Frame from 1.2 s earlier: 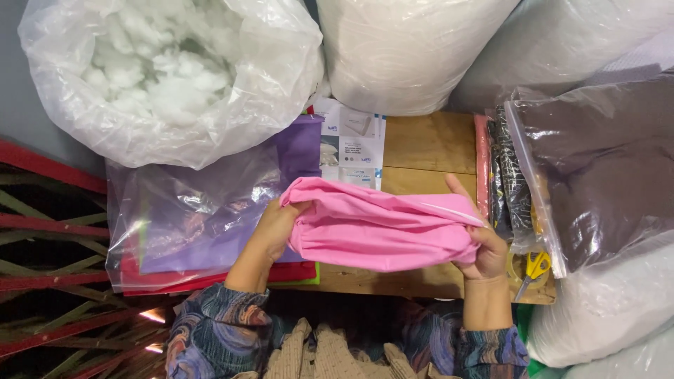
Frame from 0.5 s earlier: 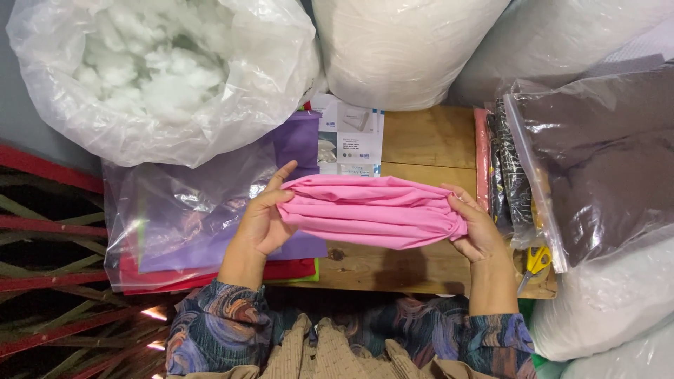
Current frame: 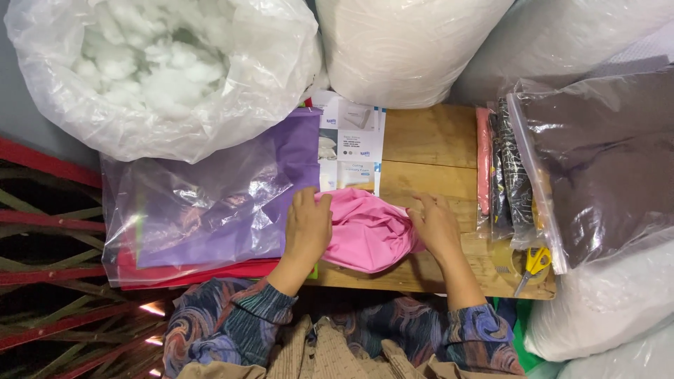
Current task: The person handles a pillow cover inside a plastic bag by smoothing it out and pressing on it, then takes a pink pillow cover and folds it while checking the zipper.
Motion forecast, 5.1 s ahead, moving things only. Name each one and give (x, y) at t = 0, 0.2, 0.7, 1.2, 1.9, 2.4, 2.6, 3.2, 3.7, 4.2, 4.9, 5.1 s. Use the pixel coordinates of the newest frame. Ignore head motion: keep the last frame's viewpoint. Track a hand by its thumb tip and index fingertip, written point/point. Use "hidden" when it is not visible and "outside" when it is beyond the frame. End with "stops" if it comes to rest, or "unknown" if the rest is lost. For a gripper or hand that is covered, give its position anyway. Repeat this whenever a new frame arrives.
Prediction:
pink zippered pillow cover: (368, 230) (363, 228) (361, 226) (363, 225) (358, 229) (358, 228) (366, 235) (359, 239) (383, 205) (380, 183) (368, 201) (378, 204)
left hand: (328, 215)/(328, 200) (336, 222)/(339, 219) (330, 223)/(332, 219) (325, 216)/(326, 216) (368, 254)/(370, 241) (373, 249)/(378, 236) (330, 219)/(331, 213) (308, 224)/(302, 222) (331, 206)/(337, 183) (305, 186)/(305, 151) (310, 182)/(310, 162) (318, 199)/(320, 174)
right hand: (409, 213)/(413, 199) (389, 231)/(385, 224) (386, 247)/(383, 214) (390, 242)/(392, 215) (407, 223)/(410, 222) (399, 218)/(401, 205) (409, 222)/(424, 195) (411, 231)/(413, 224) (445, 185)/(436, 181) (473, 163)/(460, 141) (433, 191)/(425, 179) (455, 183)/(443, 171)

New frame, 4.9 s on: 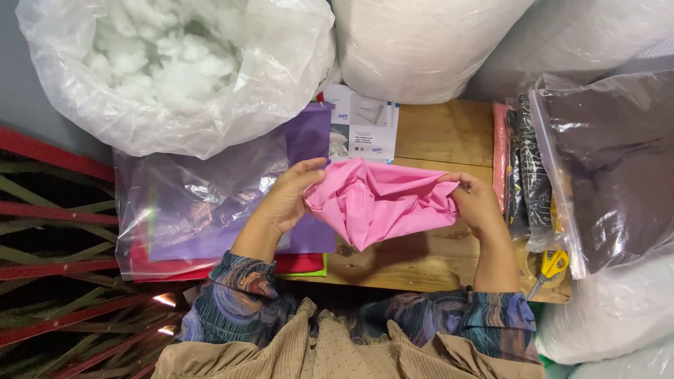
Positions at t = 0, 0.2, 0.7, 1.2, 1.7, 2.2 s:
pink zippered pillow cover: (379, 200) (390, 203) (387, 186) (392, 198) (400, 193) (390, 186)
left hand: (321, 179)/(321, 159) (328, 197)/(331, 171) (311, 173)/(309, 146) (325, 188)/(318, 146) (305, 180)/(305, 176) (295, 159)/(309, 156)
right hand: (446, 190)/(437, 178) (469, 183)/(457, 171) (469, 195)/(472, 186) (479, 198)/(469, 184) (500, 187)/(490, 181) (464, 184)/(469, 180)

